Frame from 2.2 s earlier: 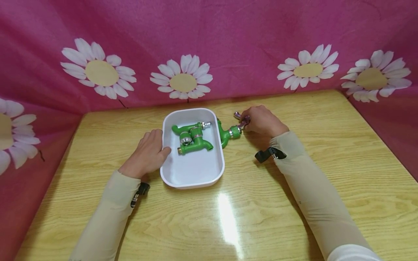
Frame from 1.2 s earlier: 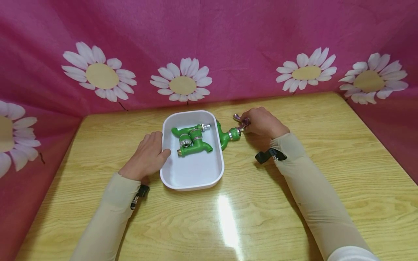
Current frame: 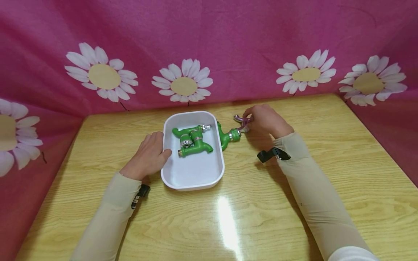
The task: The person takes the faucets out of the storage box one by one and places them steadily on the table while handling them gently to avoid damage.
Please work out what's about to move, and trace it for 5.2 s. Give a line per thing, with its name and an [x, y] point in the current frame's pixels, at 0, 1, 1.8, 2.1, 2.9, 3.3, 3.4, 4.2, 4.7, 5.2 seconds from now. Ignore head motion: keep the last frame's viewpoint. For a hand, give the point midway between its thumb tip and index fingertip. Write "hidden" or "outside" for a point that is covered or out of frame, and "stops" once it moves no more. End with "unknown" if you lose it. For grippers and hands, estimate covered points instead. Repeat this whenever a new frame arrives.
right hand: [246, 124] [241, 121] [238, 121] [237, 121] [234, 121] [233, 121] [232, 121] [228, 123] [224, 127] [219, 131]

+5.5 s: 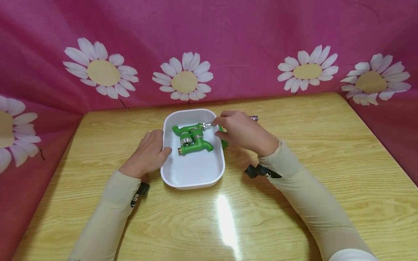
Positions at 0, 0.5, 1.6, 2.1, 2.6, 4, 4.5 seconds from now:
right hand: [217, 131] [212, 135] [205, 143] [204, 145] [203, 148] stops

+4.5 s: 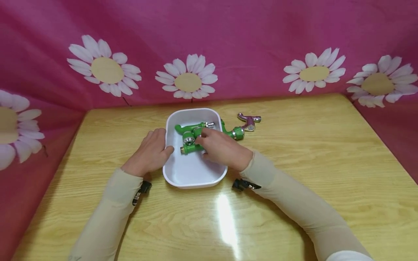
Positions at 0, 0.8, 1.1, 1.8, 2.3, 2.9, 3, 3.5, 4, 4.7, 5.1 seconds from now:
right hand: [204, 150] [203, 144] [202, 144] [207, 142] [208, 144] [205, 141] [203, 140] [201, 143] [202, 145] stops

